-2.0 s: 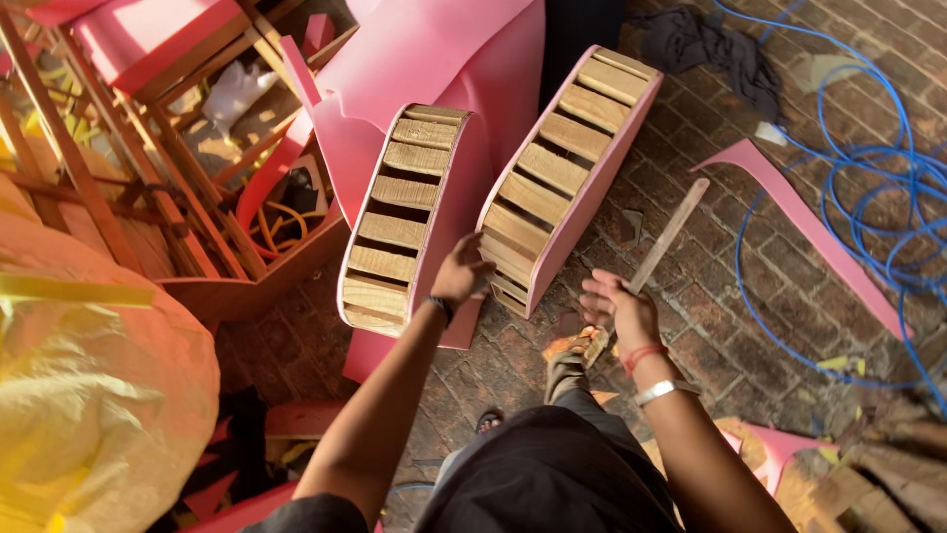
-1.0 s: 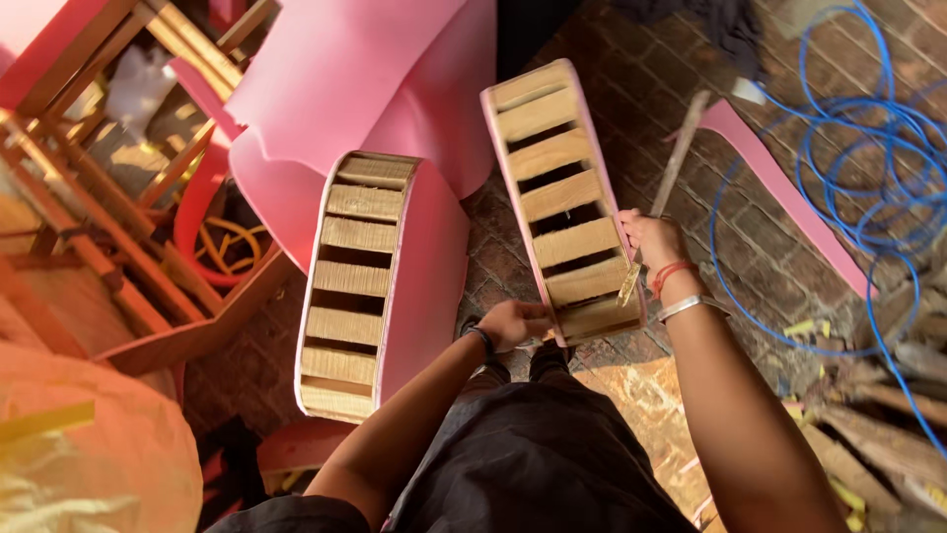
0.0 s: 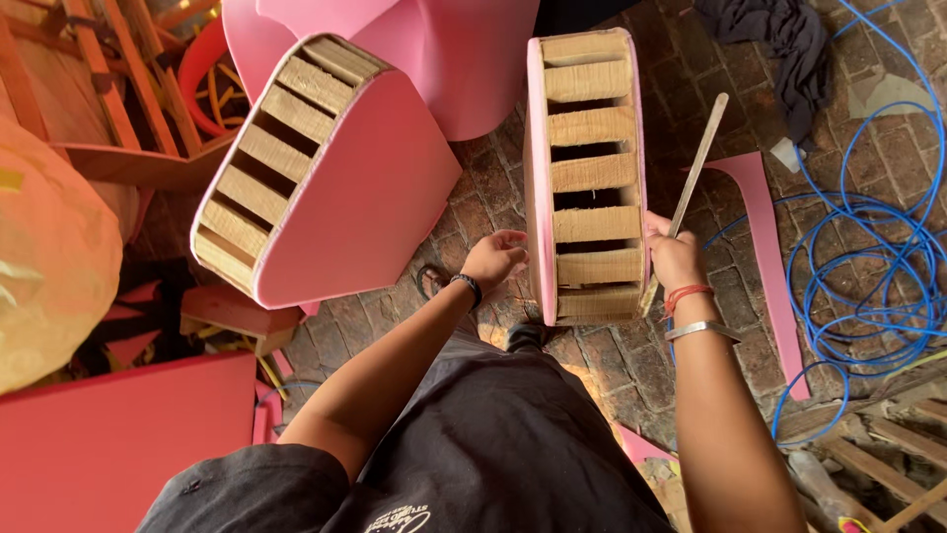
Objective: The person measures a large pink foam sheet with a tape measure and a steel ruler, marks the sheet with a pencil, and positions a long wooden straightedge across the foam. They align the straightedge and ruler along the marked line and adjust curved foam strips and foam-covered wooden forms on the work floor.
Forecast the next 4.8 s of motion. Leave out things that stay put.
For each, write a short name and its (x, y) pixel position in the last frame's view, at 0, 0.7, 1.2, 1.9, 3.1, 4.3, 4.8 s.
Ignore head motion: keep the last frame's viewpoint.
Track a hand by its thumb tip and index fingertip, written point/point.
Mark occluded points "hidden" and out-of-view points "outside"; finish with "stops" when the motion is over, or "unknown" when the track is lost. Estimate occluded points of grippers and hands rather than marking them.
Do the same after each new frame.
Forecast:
slatted wooden form with pink foam sides: (587, 178) (613, 198) stops
steel ruler blade: (687, 192) (670, 213) (711, 170) (688, 180) (632, 299) (649, 270) (648, 265)
blue tape measure: hidden hidden (562, 227) (572, 226) (583, 222) stops
left hand: (522, 253)/(524, 237) (624, 254)/(605, 226) (546, 226)/(543, 231) (551, 222)/(550, 222) (559, 217)/(562, 225) stops
right hand: (648, 229)/(641, 211) (617, 254)/(616, 265) (659, 213)/(662, 213) (654, 216)/(662, 217) (620, 318)/(630, 308) (647, 294)/(655, 273) (646, 292)/(654, 271)

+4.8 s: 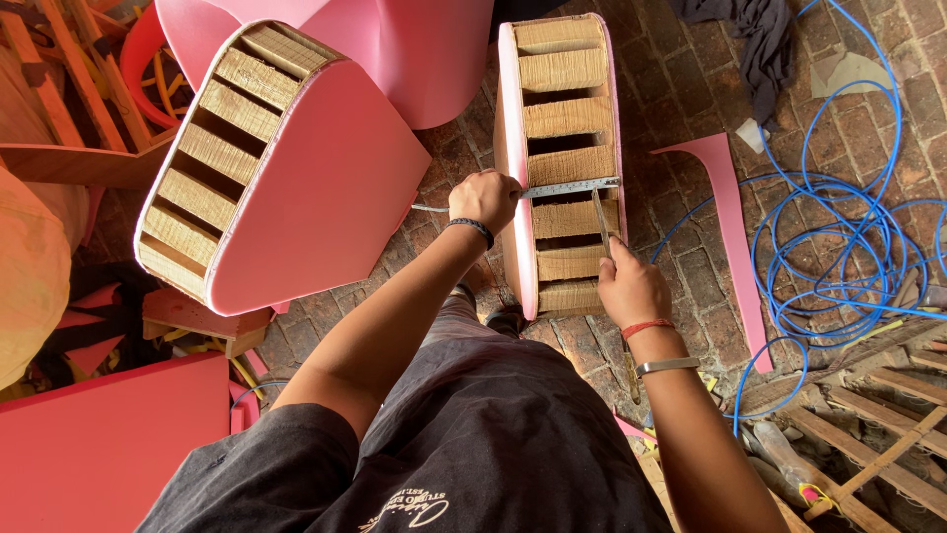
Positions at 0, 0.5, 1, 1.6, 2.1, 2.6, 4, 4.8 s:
steel ruler blade: (605, 234) (604, 239) (606, 236) (607, 238) (610, 243) (622, 157) (607, 165) (606, 163)
blue tape measure: (542, 191) (541, 190) (543, 189) (541, 189) (538, 191) (522, 205) (538, 205) (538, 201)
left hand: (513, 185)/(518, 196) (510, 182)/(516, 196) (511, 182)/(517, 194) (512, 184)/(518, 194) (513, 191)/(516, 195) (489, 196)/(497, 205) (517, 202)/(518, 203) (516, 196)/(514, 201)
right hand: (604, 261)/(612, 240) (603, 263)/(612, 242) (604, 260)/(612, 239) (608, 261)/(609, 255) (614, 269)/(613, 259) (600, 190)/(602, 194) (592, 192)/(598, 201) (591, 191)/(596, 197)

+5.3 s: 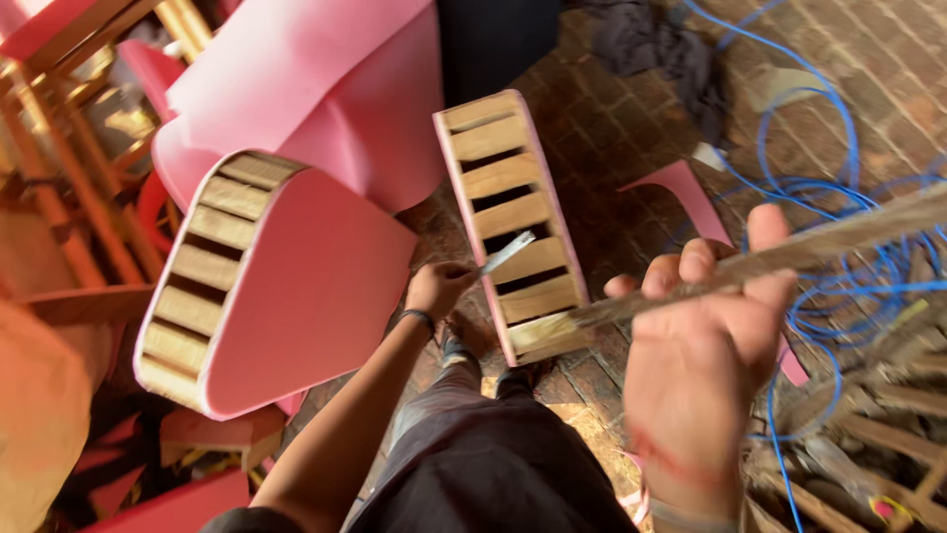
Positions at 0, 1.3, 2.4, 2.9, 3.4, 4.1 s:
steel ruler blade: (755, 264) outside (601, 235) (567, 214) (559, 212) (568, 214)
blue tape measure: (500, 258) (512, 312) (511, 252) (511, 249) (497, 255) (496, 257)
left hand: (475, 274)/(471, 275) (485, 317)/(483, 316) (488, 252)/(487, 254) (483, 247)/(489, 251) (474, 255)/(476, 256) (471, 256)/(471, 259)
right hand: (691, 321)/(745, 237) outside (581, 261)/(580, 261) (558, 239)/(562, 242) (550, 240)/(558, 247) (560, 239)/(568, 245)

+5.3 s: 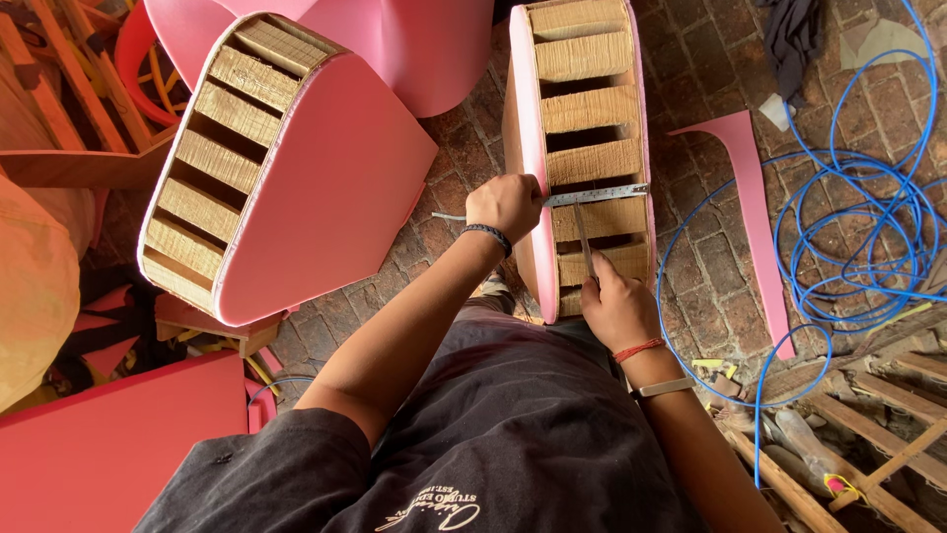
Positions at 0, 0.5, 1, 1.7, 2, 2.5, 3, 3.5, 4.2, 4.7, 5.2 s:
steel ruler blade: (586, 249) (589, 248) (588, 244) (688, 367) (685, 500) outside outside outside outside outside outside
blue tape measure: (565, 198) (566, 199) (567, 196) (636, 293) (604, 445) outside outside outside outside stops
left hand: (538, 191)/(535, 200) (540, 191)/(539, 200) (539, 192)/(538, 199) (594, 286)/(591, 279) (595, 432)/(595, 425) outside outside outside outside stops
right hand: (589, 280)/(590, 254) (591, 279)/(591, 252) (592, 275)/(592, 252) (659, 381)/(675, 370) (645, 498)/(646, 488) outside outside outside outside outside outside

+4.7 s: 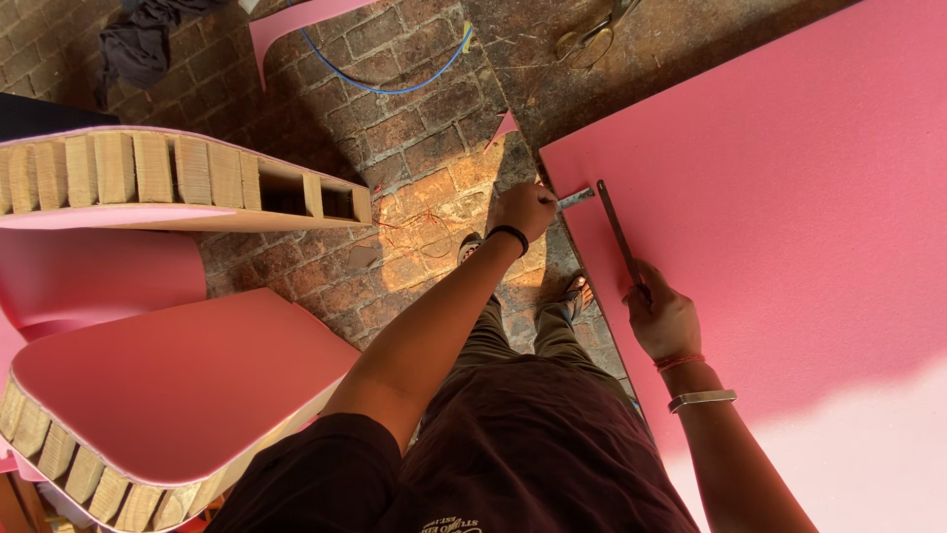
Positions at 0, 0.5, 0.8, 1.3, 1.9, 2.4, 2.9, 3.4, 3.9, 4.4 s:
steel ruler blade: (624, 249) (622, 242) (616, 234) (618, 236) (680, 270) outside outside outside outside outside
blue tape measure: (570, 200) (571, 201) (571, 201) (571, 200) (564, 237) (603, 447) outside (686, 531) (696, 530) (698, 530)
left hand: (553, 201)/(557, 206) (553, 203)/(558, 207) (553, 203)/(558, 207) (553, 202)/(558, 206) (554, 246)/(553, 247) (632, 431)/(632, 429) (676, 524)/(673, 518) (671, 523)/(665, 516) (675, 520)/(673, 517) (673, 518)/(673, 515)
right hand: (637, 287)/(632, 264) (636, 280)/(629, 254) (636, 273)/(626, 253) (642, 283)/(633, 258) (684, 317)/(682, 296) outside outside outside outside outside

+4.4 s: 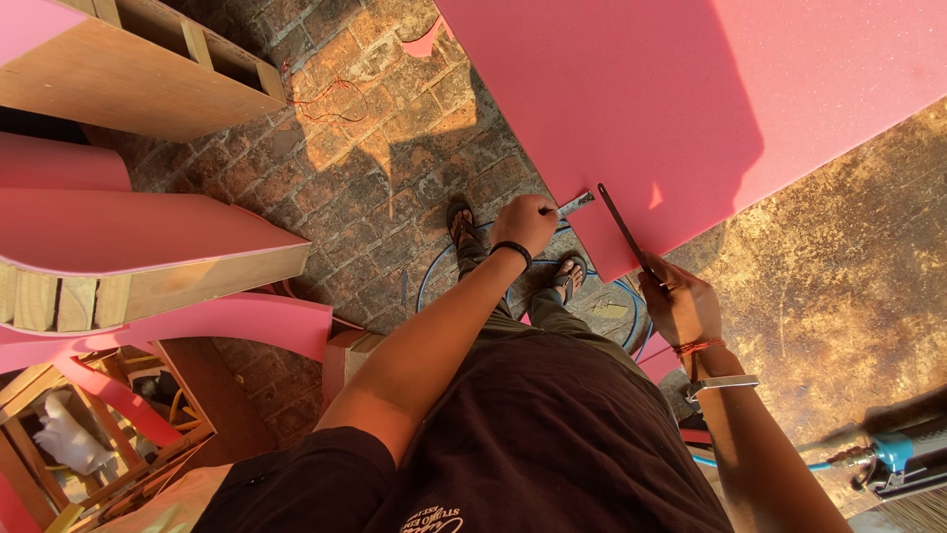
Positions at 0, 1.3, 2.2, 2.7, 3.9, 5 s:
steel ruler blade: (630, 243) (651, 220) (640, 45) outside (541, 43) (483, 75)
blue tape measure: (571, 206) (554, 197) outside outside outside outside
long wooden straightedge: hidden hidden outside outside (524, 3) (475, 52)
left hand: (551, 210)/(555, 214) (543, 201)/(546, 205) outside outside outside outside
right hand: (641, 274)/(636, 253) (656, 263)/(658, 242) (602, 103)/(626, 94) outside (530, 80)/(567, 62) (481, 103)/(512, 79)

